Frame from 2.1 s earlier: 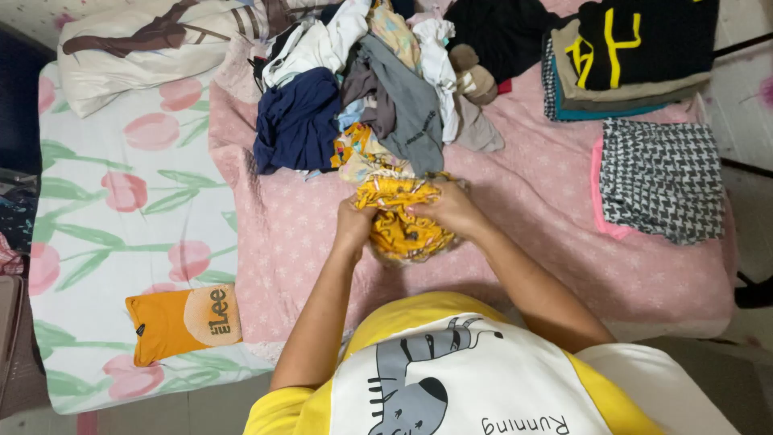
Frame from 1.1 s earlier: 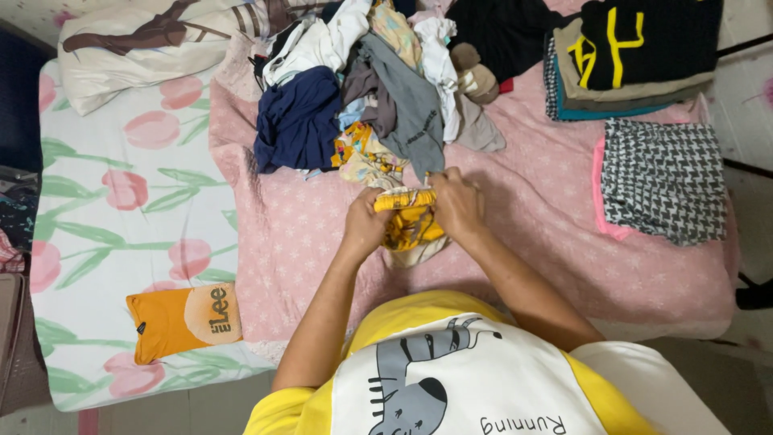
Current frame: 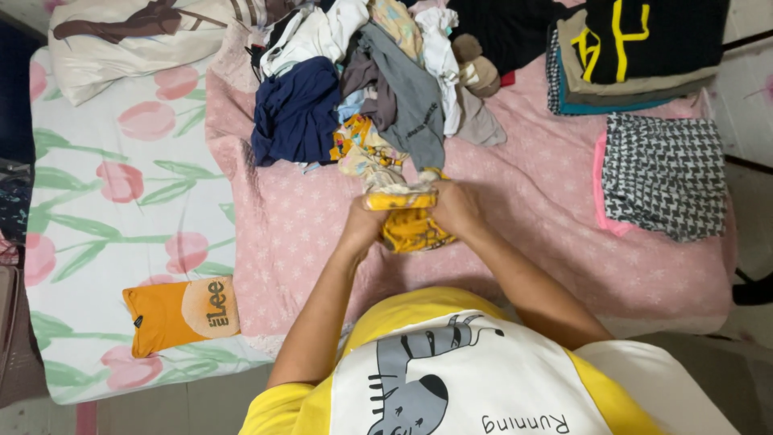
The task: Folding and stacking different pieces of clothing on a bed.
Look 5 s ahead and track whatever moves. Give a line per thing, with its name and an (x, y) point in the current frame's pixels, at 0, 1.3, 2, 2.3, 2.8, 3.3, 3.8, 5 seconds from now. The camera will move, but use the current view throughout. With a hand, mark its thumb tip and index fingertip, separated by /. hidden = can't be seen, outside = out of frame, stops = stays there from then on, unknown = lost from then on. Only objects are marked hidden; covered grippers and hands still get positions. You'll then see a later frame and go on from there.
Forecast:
yellow patterned pants: (409, 219) (412, 217) (397, 207) (402, 200) (464, 181) (444, 191) (425, 191) (429, 209)
left hand: (398, 203)/(401, 204) (407, 229)/(408, 206) (385, 199)/(391, 183) (383, 202)/(379, 186) (267, 205)/(268, 205) (406, 201)/(394, 184) (355, 187)/(359, 180) (390, 211)/(386, 199)
right hand: (426, 205)/(430, 192) (429, 196)/(418, 191) (424, 187)/(420, 182) (452, 160)/(446, 159) (719, 127)/(687, 116) (405, 207)/(398, 174) (470, 167)/(473, 144) (428, 195)/(421, 188)

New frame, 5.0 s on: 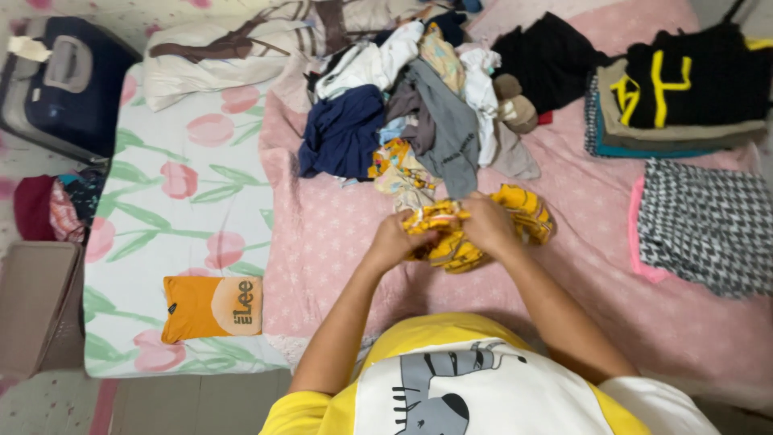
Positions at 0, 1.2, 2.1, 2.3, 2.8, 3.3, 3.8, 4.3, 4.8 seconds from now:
yellow patterned pants: (461, 234) (465, 235) (459, 242) (447, 248) (450, 247) (446, 249) (446, 252) (456, 251) (438, 243)
left hand: (425, 231)/(422, 219) (432, 231)/(426, 224) (438, 242)/(435, 230) (421, 229)/(423, 224) (423, 236)/(424, 231) (424, 246)/(422, 247) (425, 253)/(419, 243) (438, 257)/(441, 239) (422, 219)/(432, 219)
right hand: (462, 221)/(456, 214) (455, 214)/(449, 209) (461, 217)/(457, 213) (439, 234)/(435, 223) (444, 240)/(439, 222) (441, 238)/(435, 222) (447, 237)/(444, 226) (457, 235)/(453, 227) (445, 227)/(450, 220)

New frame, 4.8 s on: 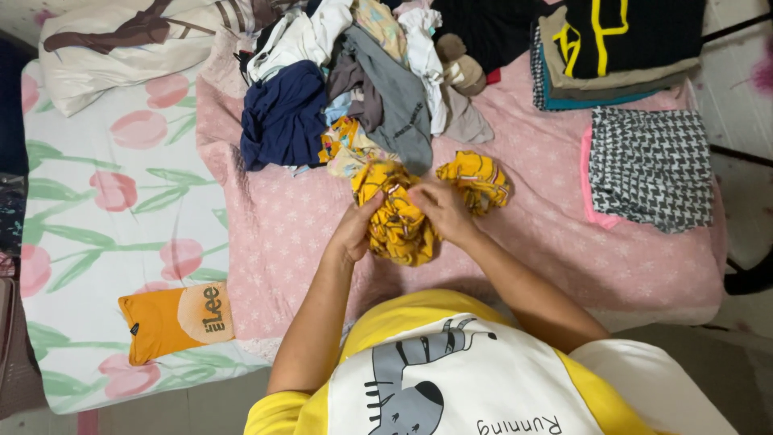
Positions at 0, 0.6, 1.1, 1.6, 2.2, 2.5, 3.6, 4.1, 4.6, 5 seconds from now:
yellow patterned pants: (405, 215) (437, 189) (420, 202) (399, 219) (431, 150) (444, 169) (390, 197) (399, 180) (401, 202) (386, 218)
left hand: (383, 194)/(394, 190) (300, 198)/(302, 199) (380, 184)/(375, 194) (309, 205)/(301, 200) (296, 155)/(290, 159) (347, 190)/(339, 184) (254, 180)/(250, 158) (333, 148)/(332, 151) (344, 186)/(339, 168) (296, 215)/(299, 199)
right hand: (409, 197)/(413, 189) (671, 120)/(674, 122) (442, 194)/(443, 195) (422, 204)/(433, 202) (577, 83)/(584, 68) (501, 99)/(503, 88) (519, 130)/(519, 118) (434, 119)/(431, 126) (413, 152)/(406, 154) (412, 197)/(415, 202)

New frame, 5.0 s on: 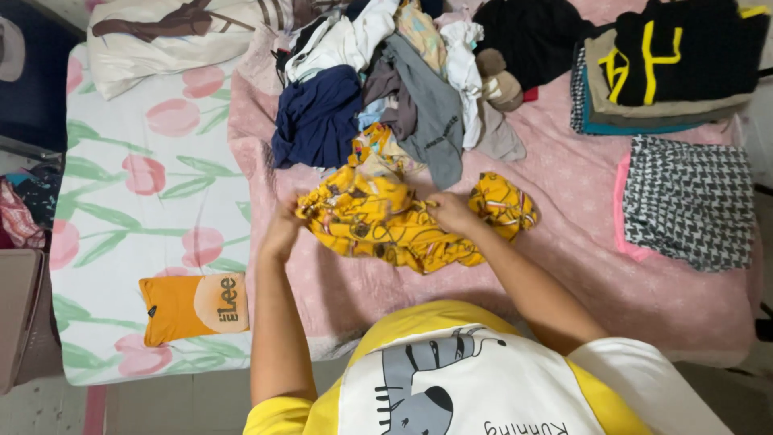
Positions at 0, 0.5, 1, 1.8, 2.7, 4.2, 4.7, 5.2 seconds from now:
yellow patterned pants: (399, 226) (415, 234) (406, 231) (422, 201) (423, 204) (448, 199) (432, 184) (404, 165)
left hand: (311, 215)/(315, 199) (361, 206)/(339, 188) (312, 220)/(305, 218) (326, 221)/(319, 214) (327, 214)/(319, 208) (390, 220)/(406, 214) (391, 190)/(396, 179) (337, 143)/(359, 137)
right hand: (426, 208)/(428, 213) (434, 234)/(433, 230) (451, 244)/(446, 216) (502, 212)/(498, 205) (477, 163)/(470, 166) (487, 173)/(490, 148) (457, 153)/(459, 126) (479, 110)/(503, 25)

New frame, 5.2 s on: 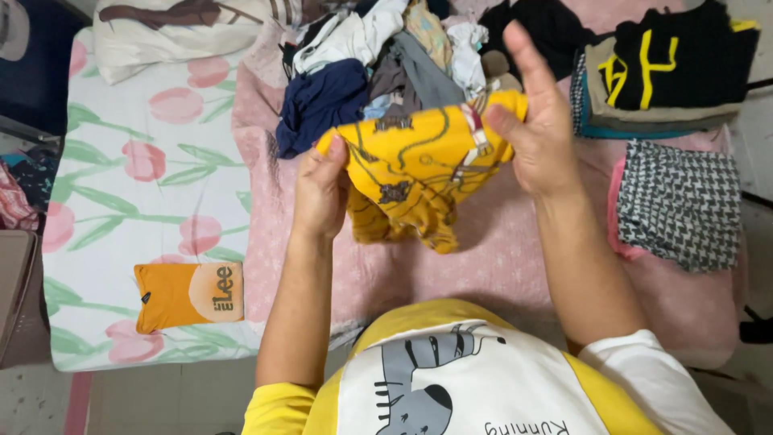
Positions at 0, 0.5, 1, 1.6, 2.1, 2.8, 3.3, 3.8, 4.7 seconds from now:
yellow patterned pants: (413, 163) (412, 135) (412, 151) (369, 181) (367, 173) (429, 215) (426, 219) (425, 215) (420, 220)
left hand: (349, 140)/(370, 136) (317, 121)/(336, 119) (350, 131)/(346, 115) (287, 154)/(287, 146) (409, 62)/(407, 49) (361, 229)/(354, 231) (378, 221)/(369, 228) (444, 218)/(444, 203) (435, 198)/(432, 193)
right hand: (489, 110)/(512, 33) (514, 84)/(504, 53) (502, 95)/(491, 65) (404, 186)/(406, 171) (459, 156)/(456, 145) (436, 232)/(431, 218) (409, 259)/(402, 232) (429, 199)/(429, 193) (464, 219)/(470, 213)

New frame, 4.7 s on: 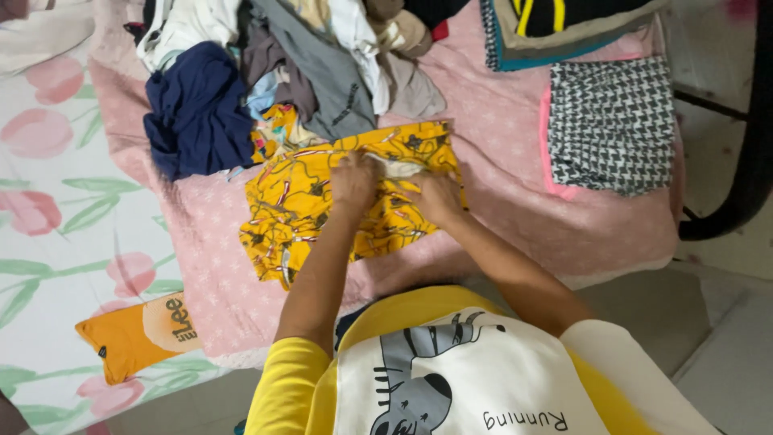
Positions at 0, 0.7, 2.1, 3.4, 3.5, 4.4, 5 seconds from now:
yellow patterned pants: (360, 203) (350, 195) (331, 198) (323, 192) (323, 187) (344, 188) (347, 174)
left hand: (370, 171)/(366, 165) (462, 130)/(465, 129) (274, 242)/(269, 250) (286, 201)/(295, 170) (256, 216)/(261, 175) (269, 214)/(274, 210) (242, 211)/(241, 202)
right hand: (407, 193)/(412, 182) (450, 163)/(460, 166) (295, 212)/(309, 220) (416, 122)/(395, 126) (439, 102)/(413, 97) (413, 105)/(387, 108) (484, 77)/(459, 67)

